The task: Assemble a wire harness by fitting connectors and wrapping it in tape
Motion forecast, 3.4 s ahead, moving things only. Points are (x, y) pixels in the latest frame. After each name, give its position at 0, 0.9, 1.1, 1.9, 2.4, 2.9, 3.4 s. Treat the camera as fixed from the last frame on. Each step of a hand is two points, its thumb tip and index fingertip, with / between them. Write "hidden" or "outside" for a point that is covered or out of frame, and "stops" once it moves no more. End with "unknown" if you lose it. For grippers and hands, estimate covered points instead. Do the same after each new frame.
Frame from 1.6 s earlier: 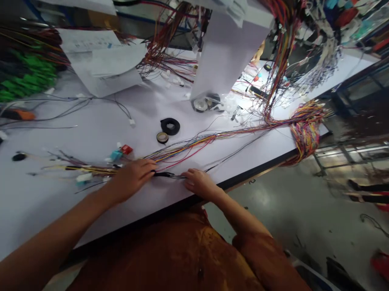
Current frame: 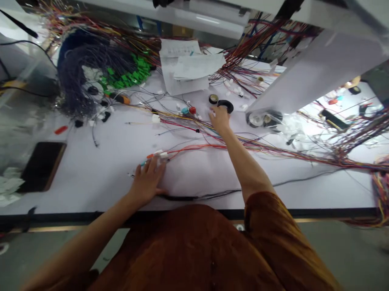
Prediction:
multicolored wire bundle: (222, 133) (237, 139) (235, 144) (235, 144) (235, 144) (230, 140) (237, 125)
black wire bundle: (185, 198) (193, 204) stops
red wires with connectors: (194, 147) (194, 147) (194, 147) (210, 168) (208, 177) (210, 175) (206, 161)
left hand: (163, 187)/(165, 164) (179, 201)/(182, 200) (189, 172)/(192, 166) (189, 175)/(192, 170) (190, 177)/(193, 178) (206, 136)/(208, 131) (211, 115)/(209, 112)
right hand: (210, 115)/(209, 111) (214, 149)/(213, 146) (216, 167)/(213, 164) (232, 169)/(230, 170) (228, 173)/(226, 172) (232, 174)/(228, 170) (213, 178)/(210, 162)

